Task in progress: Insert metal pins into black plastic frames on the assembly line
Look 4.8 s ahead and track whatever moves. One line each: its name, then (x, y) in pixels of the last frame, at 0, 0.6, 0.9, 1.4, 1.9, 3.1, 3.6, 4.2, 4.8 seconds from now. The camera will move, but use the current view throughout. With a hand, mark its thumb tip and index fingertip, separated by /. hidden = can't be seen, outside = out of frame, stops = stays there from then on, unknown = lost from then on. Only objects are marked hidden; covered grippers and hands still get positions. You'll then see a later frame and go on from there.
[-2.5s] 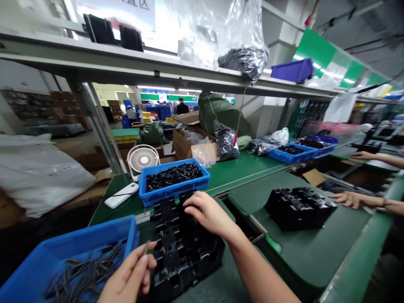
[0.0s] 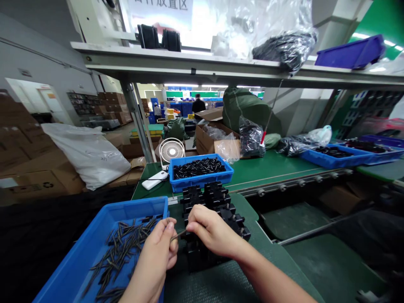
thin metal pin: (179, 235) (189, 220) (188, 223) (192, 210) (228, 189) hidden hidden hidden hidden
thin metal pin: hidden hidden hidden (158, 216) (184, 217) (152, 218) (182, 231) (188, 229) (185, 218)
left hand: (178, 222)/(178, 223) (168, 217)/(171, 221) (183, 226)/(181, 230) (156, 210)/(159, 225) (177, 222)/(177, 222) (151, 211)/(154, 229) (187, 229)/(189, 231) (187, 227)/(189, 236) (182, 221)/(181, 226)
right hand: (188, 225)/(194, 231) (198, 210)/(204, 218) (193, 217)/(201, 222) (202, 209)/(203, 211) (230, 186)/(229, 186) (194, 214)/(197, 222) (194, 223)/(199, 229) (192, 239)/(195, 236) (219, 179)/(218, 179)

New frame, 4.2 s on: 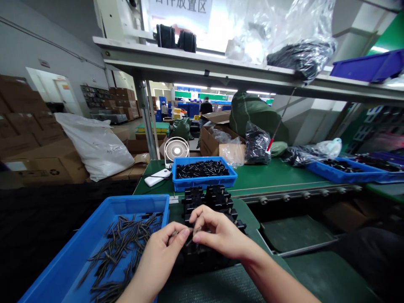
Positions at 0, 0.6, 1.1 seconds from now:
thin metal pin: (190, 230) (187, 218) (189, 220)
left hand: (189, 228)/(189, 237) (184, 221)/(182, 226) (183, 222)/(186, 228)
right hand: (194, 241)/(197, 238) (222, 182)/(221, 182) (208, 202)/(202, 190)

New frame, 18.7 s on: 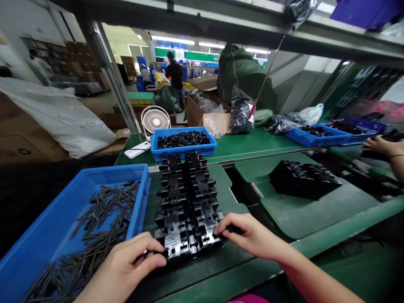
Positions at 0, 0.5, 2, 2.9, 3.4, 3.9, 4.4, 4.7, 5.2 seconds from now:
handful of short black-tipped metal pins: (229, 229) (239, 199) (232, 198) (228, 192) (227, 196) (222, 193) (218, 191) (225, 188) (222, 187)
small bunch of black-tipped metal pins: (149, 254) (156, 250) (155, 230) (156, 211) hidden hidden hidden hidden hidden
left hand: (164, 254)/(163, 257) (172, 251)/(169, 237) (171, 226)/(171, 230) (155, 203)/(161, 209) (166, 212)/(169, 211) (154, 201)/(157, 195) (151, 197)/(155, 194) (165, 196)/(167, 193) (172, 199)/(175, 196)
right hand: (226, 232)/(217, 234) (240, 201)/(234, 201) (232, 202)/(229, 206) (225, 196)/(223, 202) (219, 196)/(221, 199) (208, 200)/(202, 190) (221, 192)/(217, 186) (229, 183)/(224, 188) (226, 187)/(223, 183)

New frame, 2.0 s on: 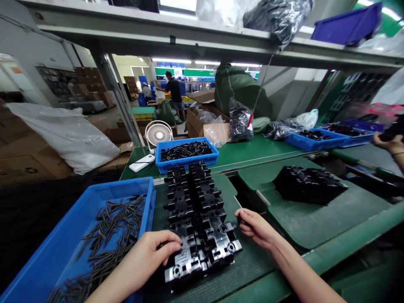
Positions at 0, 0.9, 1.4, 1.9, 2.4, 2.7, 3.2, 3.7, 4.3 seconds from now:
handful of short black-tipped metal pins: (239, 207) (235, 202) (234, 205) (228, 203) (224, 201) (231, 197) (227, 196) hidden hidden
small bunch of black-tipped metal pins: (164, 245) (165, 225) hidden hidden hidden hidden hidden hidden hidden
left hand: (181, 240)/(180, 244) (164, 216)/(169, 222) (174, 225)/(177, 224) (163, 214)/(165, 207) (159, 210)/(162, 207) (173, 209)/(174, 205) (179, 211)/(182, 208) (171, 204)/(175, 197) (180, 152)/(178, 153)
right hand: (239, 212)/(236, 216) (232, 206)/(230, 212) (227, 206)/(228, 209) (216, 210)/(209, 201) (227, 202)/(223, 196) (234, 192)/(230, 197) (232, 196)/(229, 192) (216, 195)/(216, 204) (228, 189)/(226, 190)

